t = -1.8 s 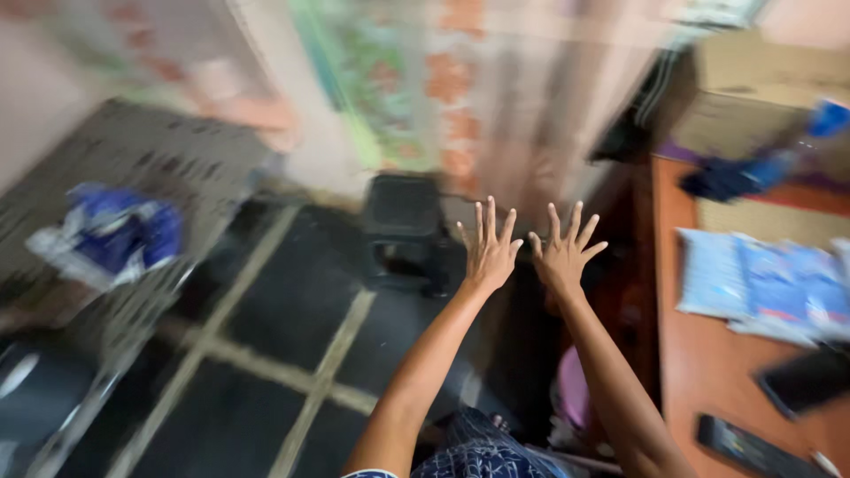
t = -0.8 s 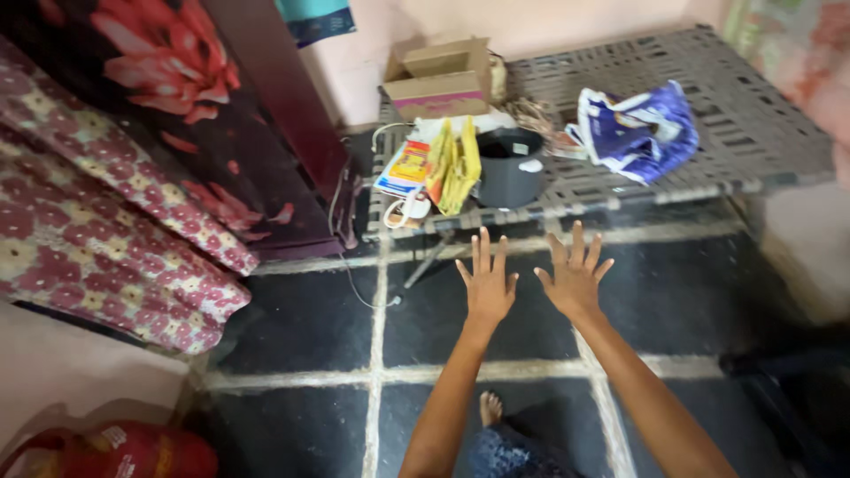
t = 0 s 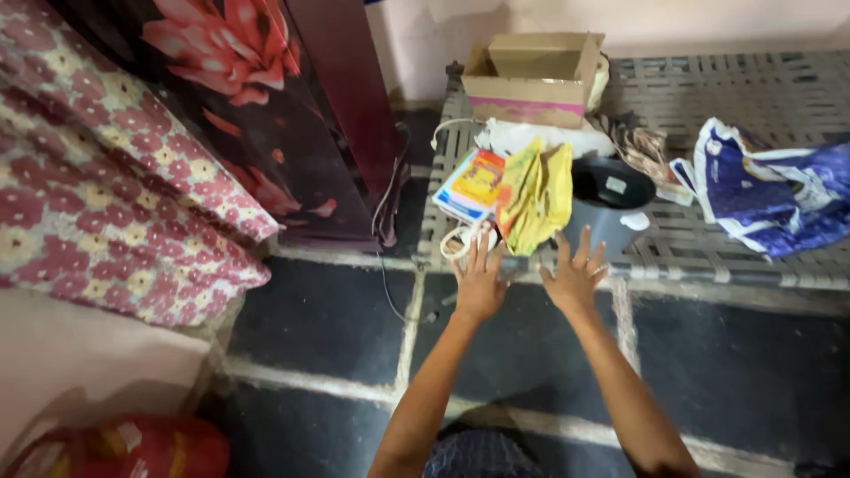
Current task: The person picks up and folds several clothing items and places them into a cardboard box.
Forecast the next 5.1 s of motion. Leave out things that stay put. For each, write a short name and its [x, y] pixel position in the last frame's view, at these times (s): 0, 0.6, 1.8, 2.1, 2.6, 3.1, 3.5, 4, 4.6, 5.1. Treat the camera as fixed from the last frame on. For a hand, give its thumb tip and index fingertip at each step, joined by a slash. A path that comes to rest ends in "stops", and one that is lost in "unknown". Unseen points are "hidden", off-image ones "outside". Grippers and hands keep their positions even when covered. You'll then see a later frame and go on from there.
open cardboard box with pink print: [531, 78] [531, 78] [531, 78] [531, 78] [541, 73] [568, 64] [579, 56] [587, 42] [658, 41] [698, 175]
left hand: [507, 286]/[500, 242] [429, 204]/[427, 164] [487, 100]/[492, 74] [497, 71]/[500, 52] [492, 79]/[500, 66] [507, 46]/[526, 25] [527, 19]/outside [528, 5]/outside [547, 59]/[557, 52] [577, 141]/[604, 111]
right hand: [539, 272]/[559, 234] [474, 200]/[498, 169] [515, 134]/[540, 112] [514, 110]/[539, 92] [513, 108]/[533, 110] [559, 116]/[576, 118] [557, 116]/[574, 121] [576, 109]/[597, 103] [600, 86]/[647, 66] [575, 222]/[625, 224]

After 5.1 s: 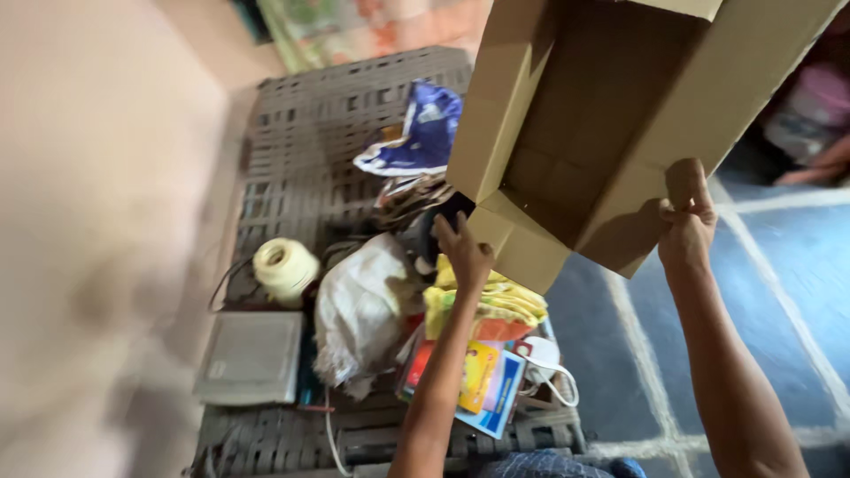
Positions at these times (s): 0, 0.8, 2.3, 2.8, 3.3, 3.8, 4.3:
open cardboard box with pink print: [604, 119] outside outside outside outside outside outside
left hand: [482, 243]/[459, 213] [784, 265]/[782, 227] outside outside outside outside outside
right hand: [663, 215]/[695, 161] outside outside outside outside outside outside

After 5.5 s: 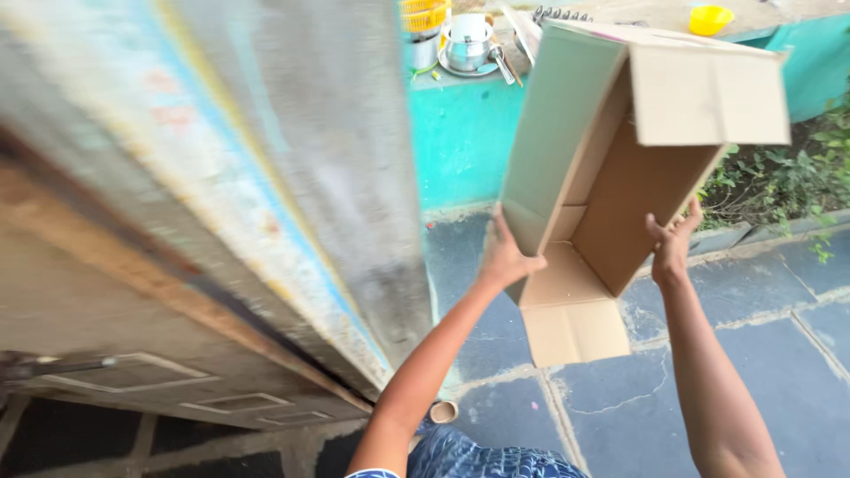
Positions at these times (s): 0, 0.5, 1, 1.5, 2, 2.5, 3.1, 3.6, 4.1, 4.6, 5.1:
open cardboard box with pink print: [618, 173] [613, 109] [697, 36] [755, 27] outside outside outside [807, 14] outside outside outside
left hand: [544, 259]/[494, 201] [554, 184]/[519, 143] [624, 114]/[601, 71] [670, 77]/[673, 35] outside [688, 23]/[684, 26] outside/[771, 4] [758, 60]/[752, 63] [768, 47]/[765, 51] [780, 5]/[764, 11] [844, 35]/outside
right hand: [647, 223]/[695, 195] [639, 155]/[668, 133] [768, 28]/[724, 47] outside/[794, 31] [803, 34]/[791, 38] [763, 28]/[759, 23] outside outside outside outside outside

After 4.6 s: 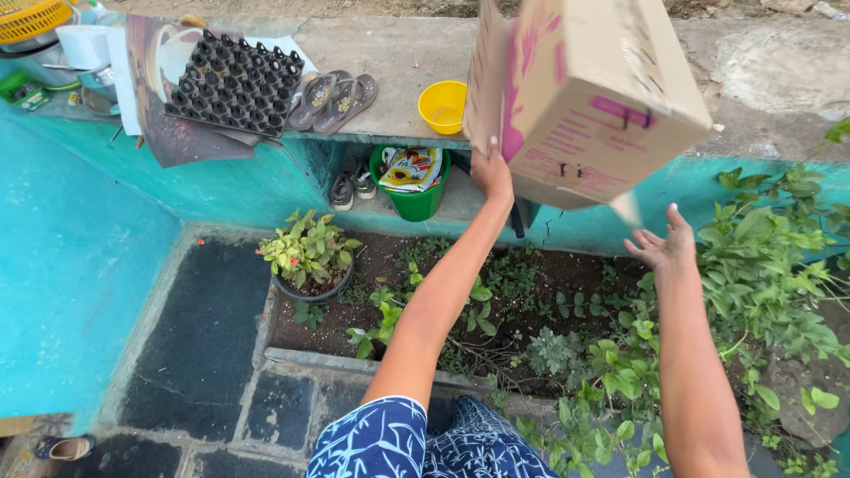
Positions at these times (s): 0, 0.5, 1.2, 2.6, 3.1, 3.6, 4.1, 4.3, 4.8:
open cardboard box with pink print: [584, 100] [668, 152] [624, 211] [670, 116] [605, 144] [624, 68] [628, 32] [611, 45] [613, 50]
left hand: [492, 137]/[478, 137] [560, 227]/[586, 206] [543, 235]/[505, 187] [531, 126]/[488, 81] [511, 158]/[524, 144] [505, 105]/[493, 94] [565, 46]/outside [545, 102]/[539, 31] [540, 25]/outside
right hand: [671, 205]/[657, 218] [740, 215]/[673, 199] [672, 241]/[666, 229] [670, 180]/[707, 155] [631, 187]/[663, 169] [622, 156]/[673, 134] [667, 59]/outside [616, 102]/[675, 26] [666, 37]/outside

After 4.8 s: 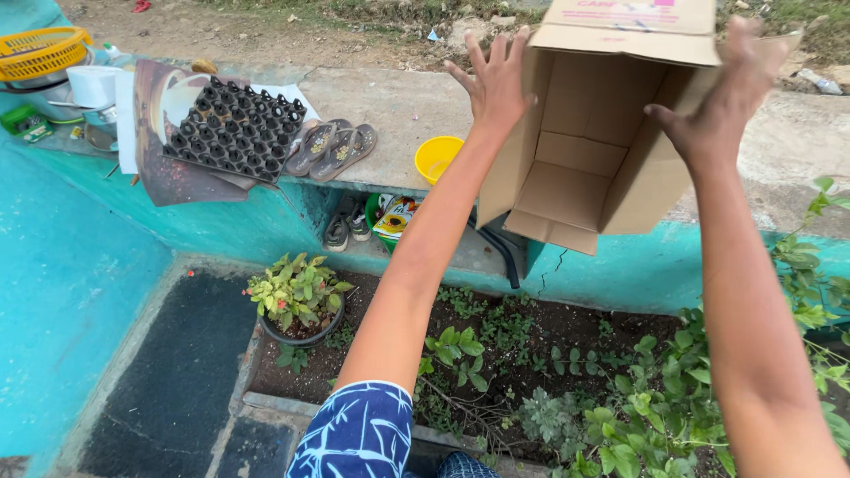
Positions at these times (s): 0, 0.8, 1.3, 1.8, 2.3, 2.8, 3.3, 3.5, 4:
open cardboard box with pink print: [604, 126] [597, 131] [647, 123] [647, 164] [487, 270] [183, 398] outside outside outside
left hand: [533, 98]/[521, 25] [530, 84]/[539, 48] [532, 127]/[559, 87] [544, 151]/[579, 113] [400, 212]/[395, 180] [97, 435]/outside outside outside outside
right hand: [657, 116]/[737, 38] [692, 83]/[689, 65] [729, 161]/[736, 110] [730, 194]/[736, 150] [609, 194]/[605, 166] [297, 284]/[305, 272] outside outside outside

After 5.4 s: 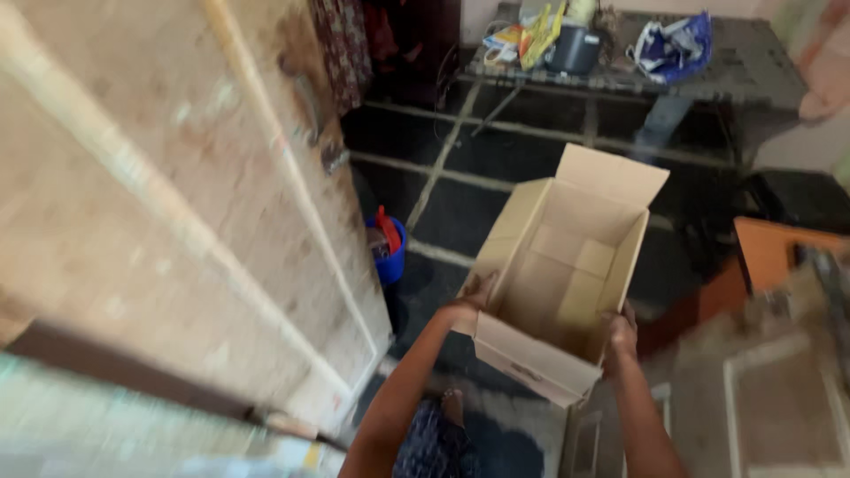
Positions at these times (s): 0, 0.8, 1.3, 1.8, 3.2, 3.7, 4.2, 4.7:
open cardboard box with pink print: [558, 272] [551, 118] [549, 43] [522, 5] outside outside outside outside
left hand: [503, 330]/[484, 273] [488, 183]/[502, 138] [501, 96]/[498, 59] [470, 61]/[480, 37] outside outside outside outside
right hand: [602, 312]/[620, 296] [587, 132]/[603, 128] [577, 64]/[589, 62] [544, 19]/[556, 13] outside outside outside outside

